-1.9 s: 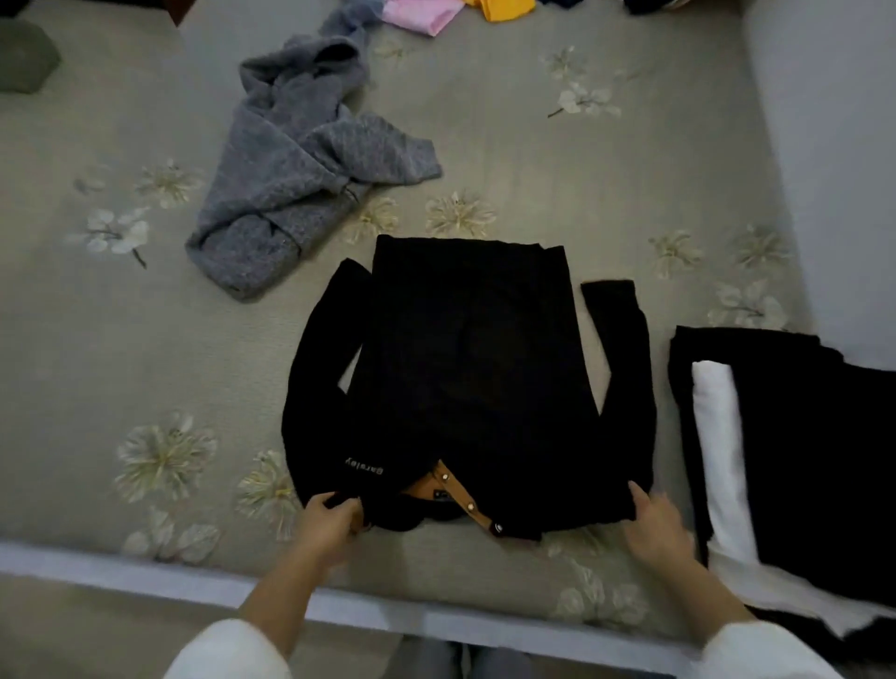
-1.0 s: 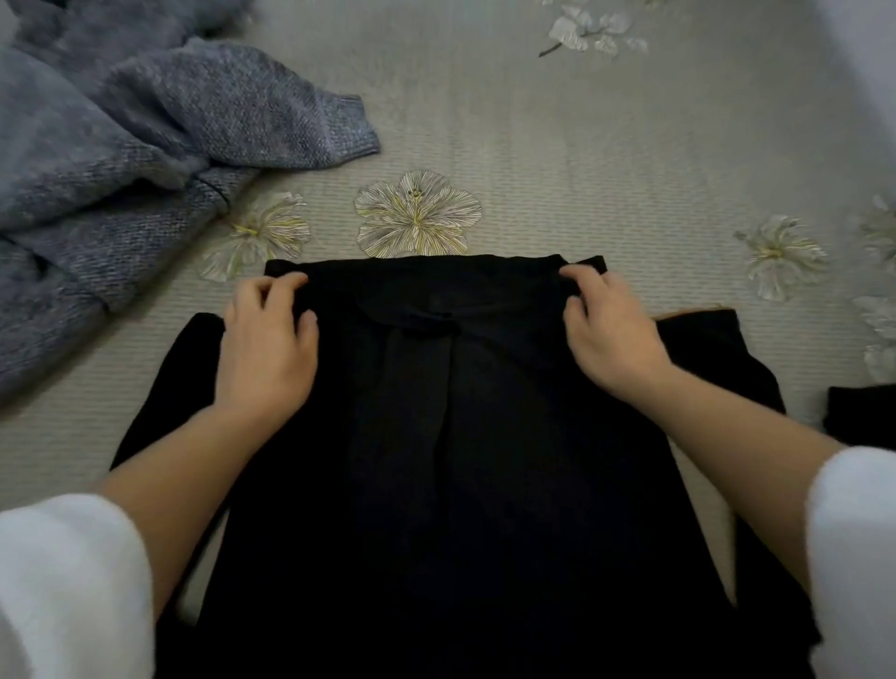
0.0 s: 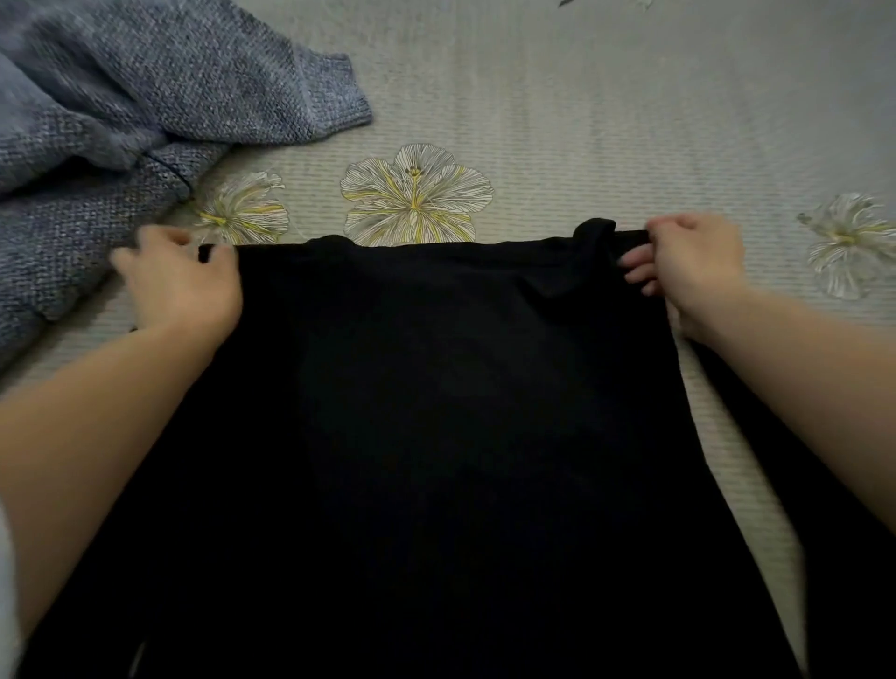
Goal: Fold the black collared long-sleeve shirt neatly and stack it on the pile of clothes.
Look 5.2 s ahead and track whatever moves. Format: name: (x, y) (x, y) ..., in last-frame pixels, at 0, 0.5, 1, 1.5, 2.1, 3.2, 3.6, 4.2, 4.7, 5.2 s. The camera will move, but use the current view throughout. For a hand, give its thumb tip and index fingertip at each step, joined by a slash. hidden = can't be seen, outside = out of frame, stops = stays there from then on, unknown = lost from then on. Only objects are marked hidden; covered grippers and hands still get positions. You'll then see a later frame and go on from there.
black collared long-sleeve shirt: (448, 532) (436, 525) (451, 521) (456, 563) (473, 657) outside outside outside (457, 622) (459, 671)
left hand: (223, 244)/(187, 242) (173, 229)/(171, 230) (310, 278)/(281, 212) (363, 466)/(346, 384) outside outside outside outside outside outside
right hand: (652, 235)/(636, 232) (704, 227)/(666, 238) (599, 261)/(654, 198) (542, 472)/(565, 374) outside outside outside outside outside outside

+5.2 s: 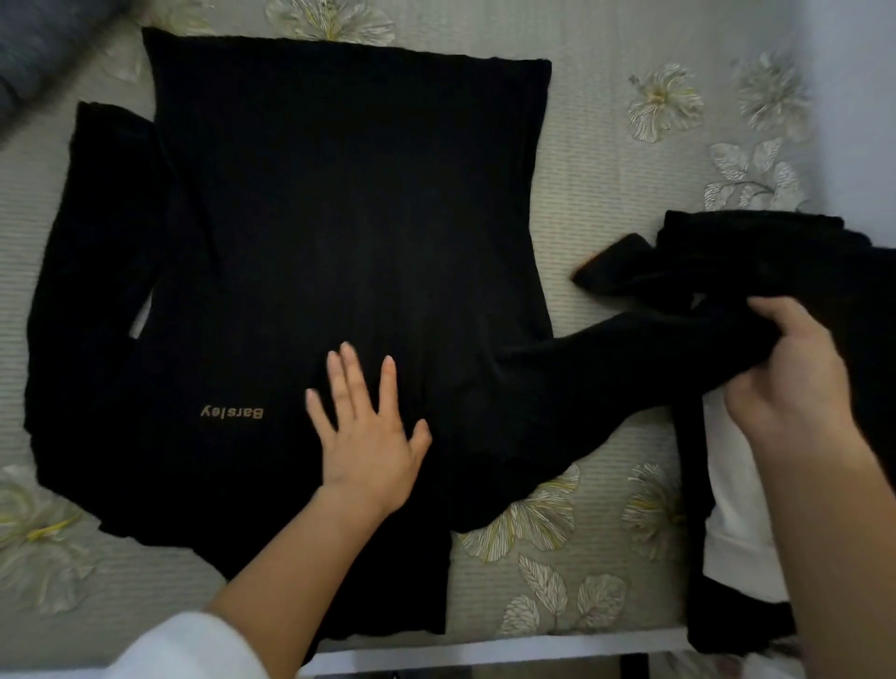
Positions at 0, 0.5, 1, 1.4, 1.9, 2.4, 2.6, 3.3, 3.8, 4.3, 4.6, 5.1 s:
black collared long-sleeve shirt: (343, 315) (342, 302) (341, 309) (356, 308) (356, 292) (354, 298) (352, 303) (354, 297) (351, 308) (331, 303) (286, 296) (209, 300)
left hand: (426, 414)/(381, 351) (540, 446)/(543, 384) (383, 379)/(405, 370) (337, 169)/(285, 168) (215, 145)/(218, 144) (253, 206)/(258, 134) (267, 269)/(286, 214) (213, 128)/(196, 104) (257, 259)/(255, 211) (33, 250)/(20, 246) (16, 238)/(38, 237) outside
right hand: (739, 294)/(733, 281) (591, 171)/(592, 173) (467, 331)/(471, 293) (442, 351)/(446, 283) (439, 340)/(452, 282) (470, 296)/(480, 283) (463, 300)/(478, 285) (479, 272)/(479, 282) (408, 336)/(413, 284) (189, 360)/(194, 291) (177, 365)/(194, 299) (172, 355)/(197, 297)

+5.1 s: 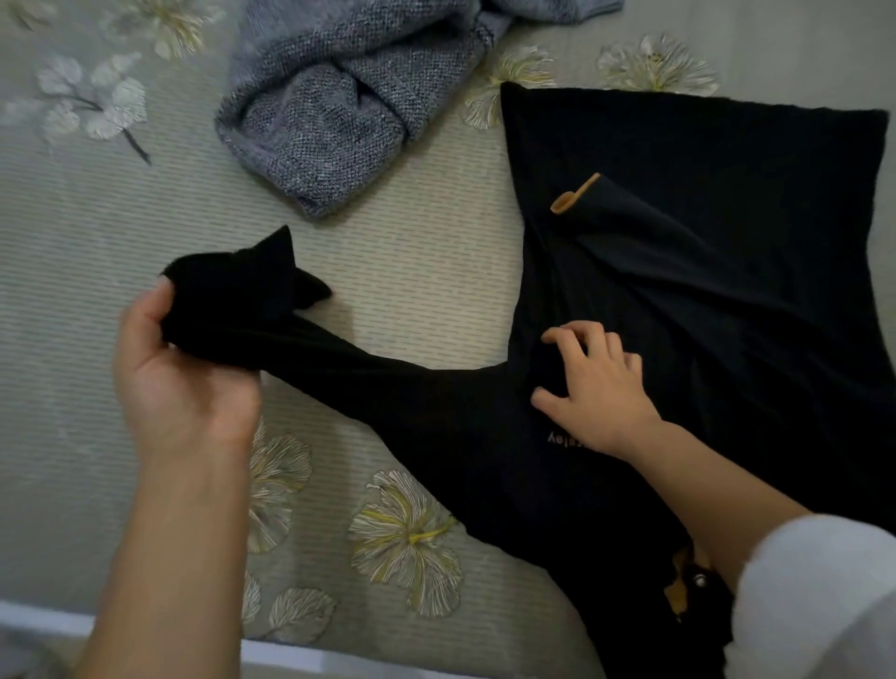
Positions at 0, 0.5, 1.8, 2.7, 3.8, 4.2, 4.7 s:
black collared long-sleeve shirt: (686, 357) (694, 367) (708, 364) (706, 378) (728, 371) (702, 508) (708, 402)
left hand: (190, 285)/(202, 272) (157, 282)/(186, 276) (476, 434)/(485, 417) (597, 486)/(580, 417) (610, 497)/(610, 492) outside (593, 321)/(598, 309)
right hand: (529, 387)/(542, 333) (503, 439)/(546, 333) (814, 198)/(821, 225) (708, 372)/(721, 315) (868, 528)/(847, 521) (848, 664)/(815, 655) (852, 326)/(830, 327)

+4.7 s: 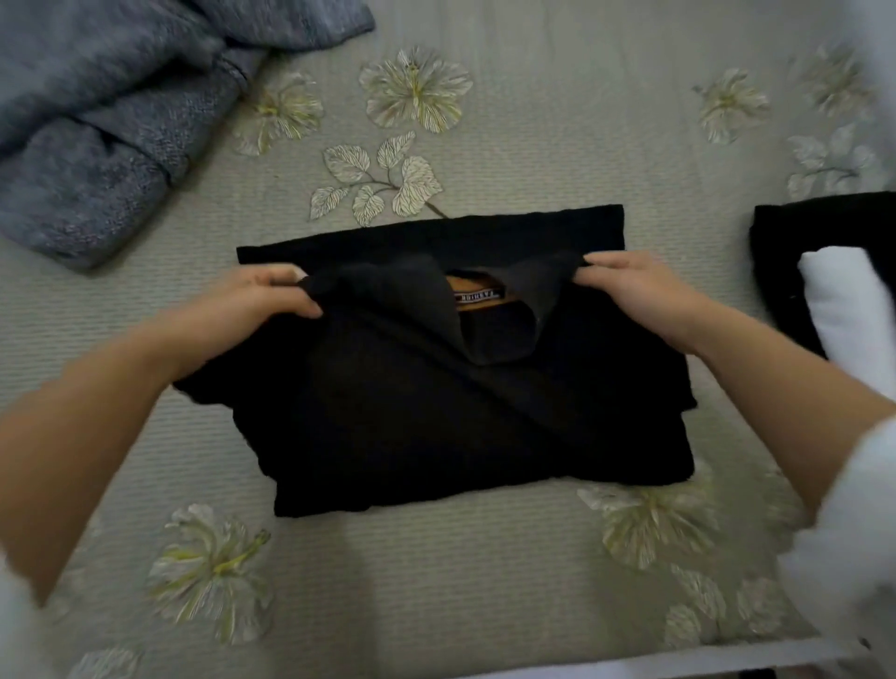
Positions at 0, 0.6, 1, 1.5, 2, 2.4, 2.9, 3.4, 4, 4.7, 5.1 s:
black collared long-sleeve shirt: (455, 371) (452, 373) (451, 369) (433, 357) (423, 359) (420, 357) (387, 354) (380, 361) (366, 443) (369, 441) (362, 446)
left hand: (326, 318)/(329, 306) (252, 271)/(258, 279) (432, 306)/(423, 264) (460, 395)/(424, 344) (662, 428)/(603, 349) (628, 435)/(601, 358) (412, 424)/(390, 380) (297, 505)/(318, 506) (190, 488)/(182, 492) (256, 469)/(202, 437) (223, 539)/(225, 533)
right hand: (567, 277)/(550, 281) (514, 234)/(524, 256) (494, 305)/(480, 260) (596, 258)/(602, 264) (620, 237)/(639, 255) (576, 299)/(593, 284) (419, 239)/(449, 157) (352, 309)/(357, 262) (434, 495)/(463, 536) (385, 368)/(404, 313) (388, 409)/(414, 395)

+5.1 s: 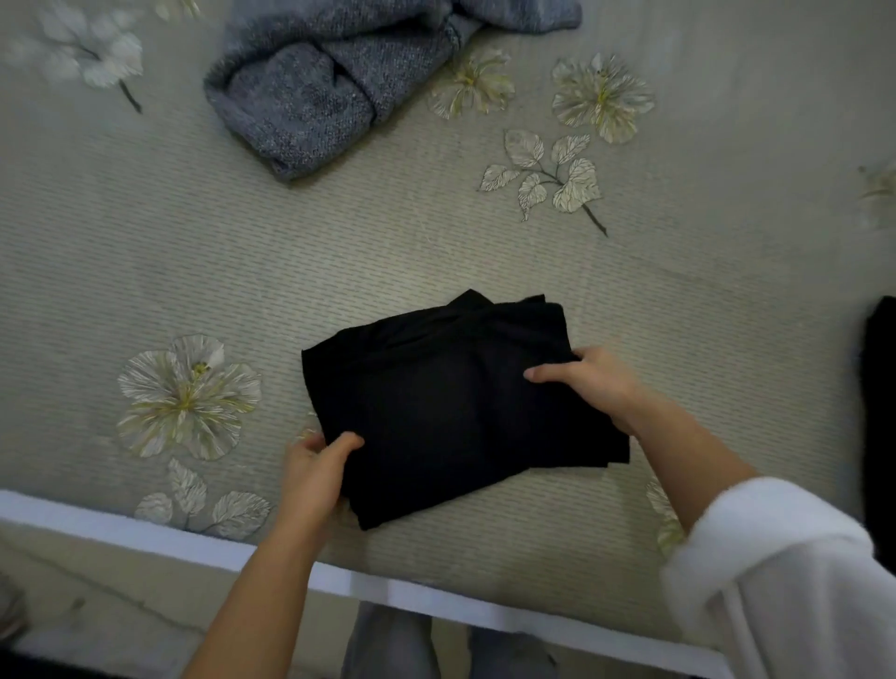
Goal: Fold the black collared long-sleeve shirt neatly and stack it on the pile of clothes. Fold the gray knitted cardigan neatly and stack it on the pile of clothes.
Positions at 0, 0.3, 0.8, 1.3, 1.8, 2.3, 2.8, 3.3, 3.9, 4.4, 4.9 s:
black collared long-sleeve shirt: (455, 399) (469, 446) (757, 600) outside outside outside outside stops
gray knitted cardigan: (336, 70) (336, 70) (336, 70) (336, 70) (336, 70) (336, 70) (336, 70) (336, 70) (336, 70) outside (357, 99)
left hand: (360, 438)/(356, 434) (349, 437)/(356, 418) (627, 468)/(668, 432) outside outside outside outside (499, 448)/(471, 397) (194, 248)/(190, 225) (327, 164)/(308, 153) (290, 254)/(287, 254)
right hand: (523, 376)/(537, 370) (564, 431)/(566, 405) outside outside outside outside outside (615, 463)/(634, 410) (316, 253)/(354, 226) (354, 87)/(387, 57) (380, 204)/(377, 212)

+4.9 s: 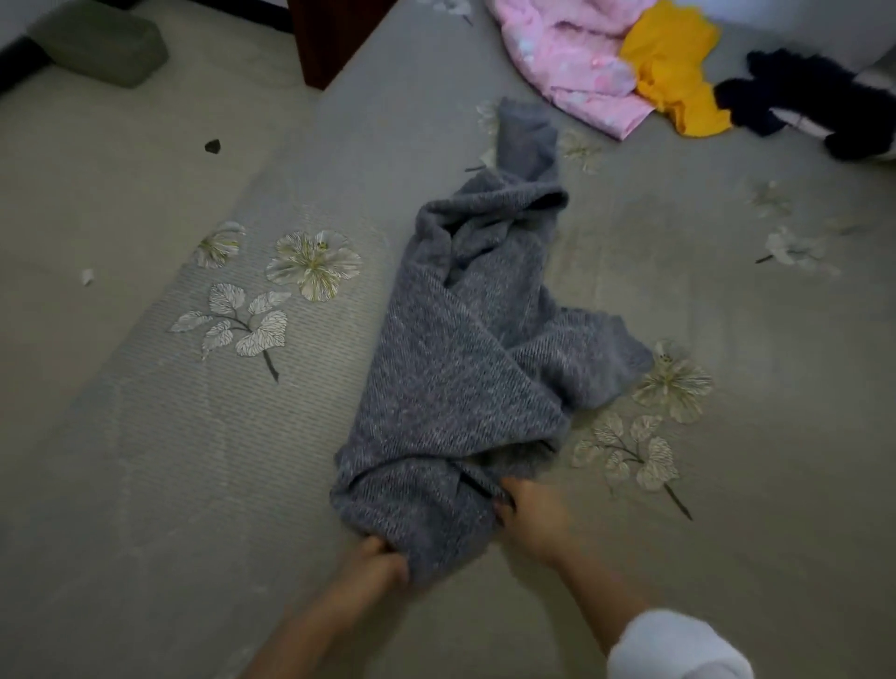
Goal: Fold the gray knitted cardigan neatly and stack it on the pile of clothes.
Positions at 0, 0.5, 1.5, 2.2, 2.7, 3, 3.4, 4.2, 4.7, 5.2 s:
gray knitted cardigan: (462, 371) (539, 541) outside outside outside outside outside outside outside outside
left hand: (422, 571)/(414, 562) (402, 620)/(412, 569) unknown
right hand: (494, 497)/(487, 499) (714, 610)/(708, 641) unknown

